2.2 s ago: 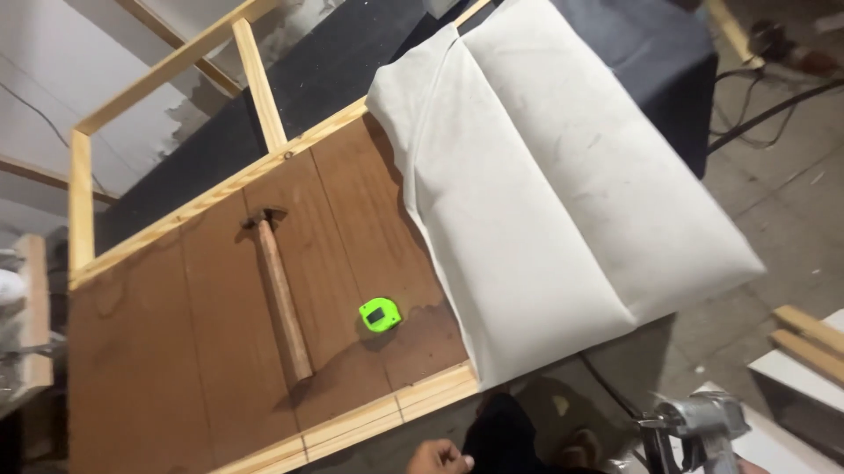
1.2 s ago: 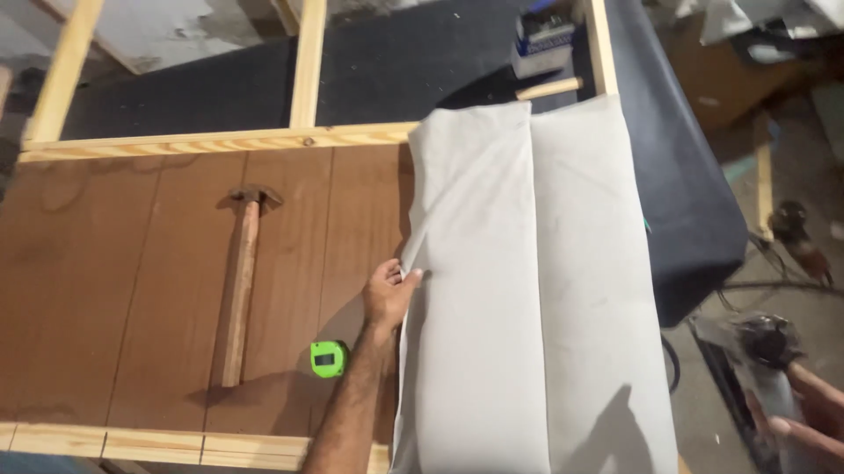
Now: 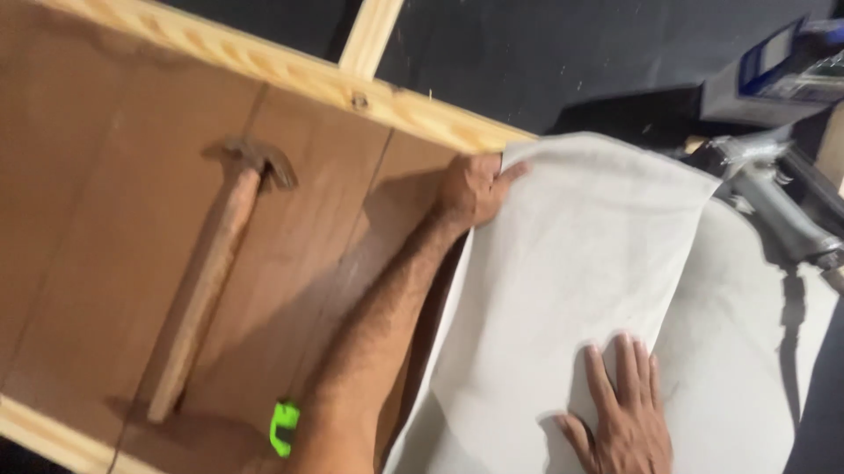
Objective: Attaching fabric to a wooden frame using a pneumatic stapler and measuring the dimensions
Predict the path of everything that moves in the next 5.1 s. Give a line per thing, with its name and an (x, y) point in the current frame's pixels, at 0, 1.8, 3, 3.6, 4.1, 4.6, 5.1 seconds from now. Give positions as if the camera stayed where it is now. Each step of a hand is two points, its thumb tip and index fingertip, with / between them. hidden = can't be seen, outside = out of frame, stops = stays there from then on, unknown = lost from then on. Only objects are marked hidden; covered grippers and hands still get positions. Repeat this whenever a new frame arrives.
silver pneumatic stapler: (778, 204) (642, 175) (557, 182) (548, 228) (533, 264) (520, 269) (513, 304)
light grey upholstery fabric: (620, 329) (641, 342) (632, 381) (600, 395) (586, 416) (584, 416) (583, 431)
left hand: (527, 169)/(484, 185) (530, 158)/(488, 152) (495, 259)/(490, 255) (480, 260)/(488, 261) (465, 313)/(473, 299) (468, 324)/(468, 328) (461, 333)/(451, 318)
right hand: (554, 411)/(588, 340) (661, 199)/(675, 190) (549, 222)/(552, 220) (535, 261)/(548, 258) (517, 307)/(526, 304) (512, 320)/(524, 319) (494, 348)/(522, 354)

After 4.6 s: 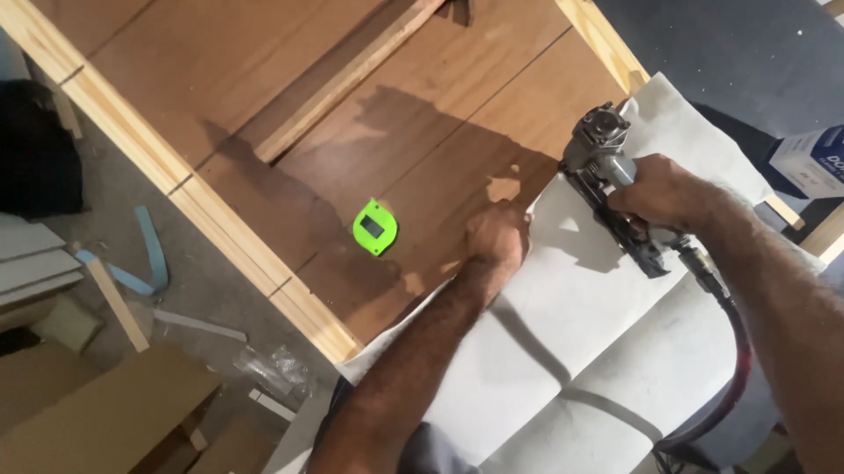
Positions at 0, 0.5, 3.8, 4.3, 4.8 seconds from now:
silver pneumatic stapler: (617, 184) (600, 206) outside (757, 287) (747, 301)
light grey upholstery fabric: (574, 329) (570, 338) (572, 310) stops
left hand: (535, 218)/(525, 225) (525, 223)/(519, 209) (642, 370)/(593, 366) (737, 320)/(709, 317) (794, 204)/(759, 192)
right hand: (615, 207)/(618, 213) (590, 222)/(606, 236) outside outside/(836, 316) outside

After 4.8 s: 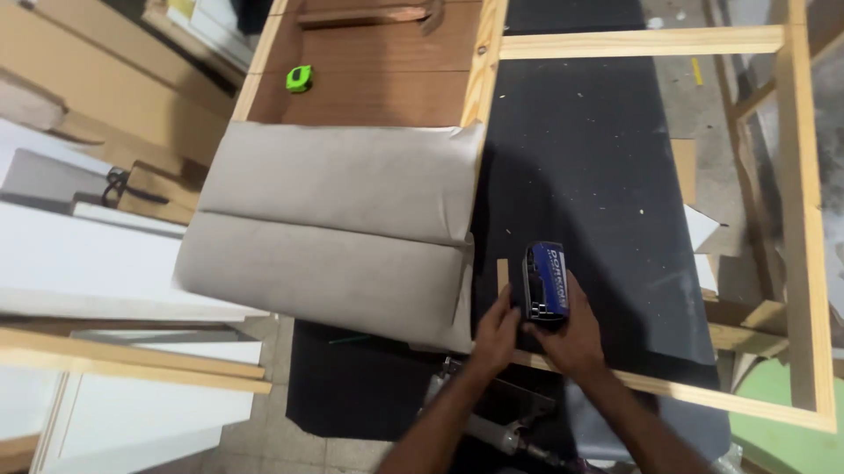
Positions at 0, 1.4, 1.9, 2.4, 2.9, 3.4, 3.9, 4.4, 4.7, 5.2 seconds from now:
light grey upholstery fabric: (336, 226) (340, 224) (350, 244) (358, 227) (361, 225) (347, 226) (343, 238) (346, 230) (350, 227) (344, 241)
blue and white staple box: (545, 282) (612, 274) stops
left hand: (514, 314)/(506, 287) (452, 212)/(441, 176) (321, 191)/(294, 161) (466, 194)/(467, 165) (384, 225)/(374, 209) (448, 173)/(443, 144) (417, 180)/(405, 149) (473, 170)/(461, 138) (481, 165)/(472, 133) (387, 179)/(370, 143)
right hand: (528, 325)/(571, 276) (477, 186)/(482, 211) (481, 195)/(477, 219) (481, 189)/(475, 215) (477, 186)/(478, 212) (472, 161)/(480, 176) (480, 156)/(485, 162) (483, 154)/(485, 159) (475, 146)/(479, 150) (486, 146)/(488, 151)

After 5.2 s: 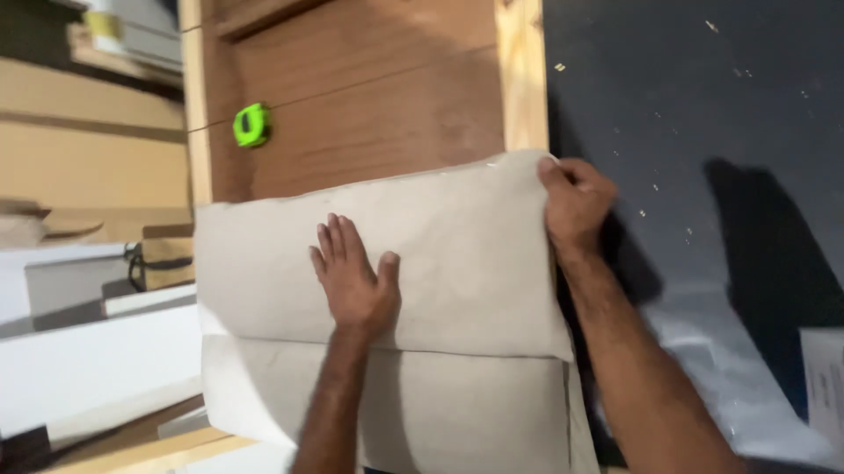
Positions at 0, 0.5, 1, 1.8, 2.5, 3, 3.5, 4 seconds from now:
silver pneumatic stapler: outside outside outside outside outside outside outside (681, 424)
light grey upholstery fabric: (382, 329) (388, 336) (390, 336) (415, 325) (400, 317) (389, 318) (386, 323) (373, 328)
left hand: (414, 261)/(374, 214) (565, 230)/(528, 170) (459, 269)/(423, 220) (559, 313)/(524, 239) (580, 322)/(533, 243) (585, 325)/(532, 239) (583, 324)/(537, 236) (585, 322)/(541, 236)
right hand: (545, 160)/(551, 166) (544, 175)/(547, 177) (544, 159)/(549, 165) (552, 344)/(564, 324) (554, 330)/(558, 332) (563, 343)/(570, 333) outside (672, 406)/(658, 419)

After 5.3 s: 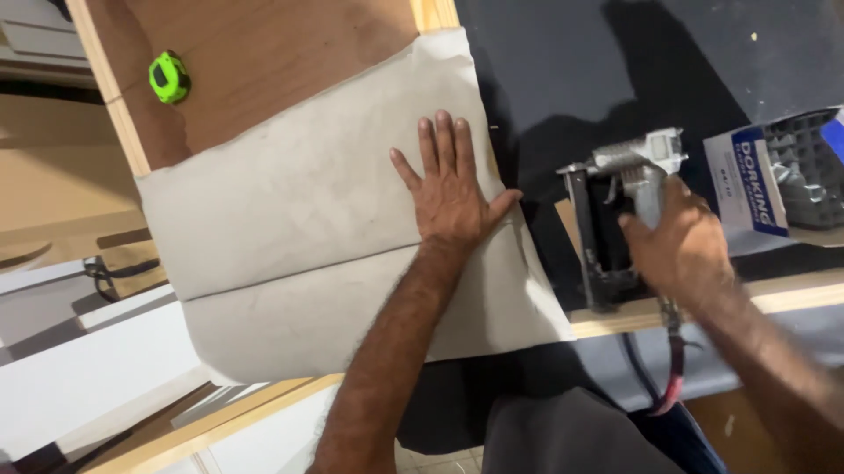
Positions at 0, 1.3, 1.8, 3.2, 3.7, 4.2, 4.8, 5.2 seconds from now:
silver pneumatic stapler: (630, 211) (647, 195) (631, 217) hidden (634, 116) (638, 124) stops
light grey upholstery fabric: (343, 237) (370, 222) (377, 222) (323, 252) (329, 249) (335, 239) (351, 237) (363, 237)
left hand: (520, 192)/(461, 120) (516, 197)/(487, 119) (532, 196)/(510, 114) (532, 196)/(509, 112) (530, 190)/(507, 105) (534, 196)/(507, 101) (523, 191)/(480, 88) (419, 241)/(373, 183)
right hand: (629, 212)/(651, 197) (485, 164)/(490, 165) (620, 214)/(675, 195) unknown

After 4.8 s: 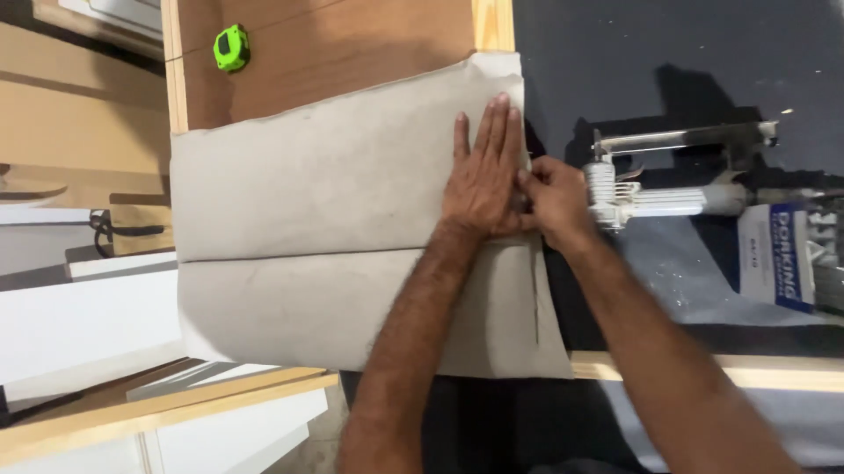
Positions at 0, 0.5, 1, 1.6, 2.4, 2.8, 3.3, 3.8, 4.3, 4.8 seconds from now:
silver pneumatic stapler: (666, 182) (666, 182) (666, 182) (666, 182) (666, 182) (669, 189) (629, 209) (609, 209) (622, 196) (660, 173)
light grey upholstery fabric: (363, 237) (374, 239) (388, 236) (408, 224) (400, 239) (373, 244) (351, 241) (351, 239) (350, 239) (368, 241)
left hand: (542, 227)/(520, 117) (429, 254)/(397, 188) (517, 212)/(542, 110) (568, 186)/(534, 166) (572, 166)/(541, 166) (572, 169)/(551, 170) (571, 163)/(567, 162) (577, 166)/(567, 161) (574, 165)/(565, 163) (574, 154)/(551, 158)
right hand: (522, 173)/(526, 177) (527, 166)/(526, 169) (526, 177)/(527, 181) (511, 202)/(523, 211) (579, 222)/(589, 207) (670, 233)/(663, 181) (627, 216)/(610, 192) (603, 214)/(592, 195) (617, 197)/(614, 192) (616, 218)/(621, 165)

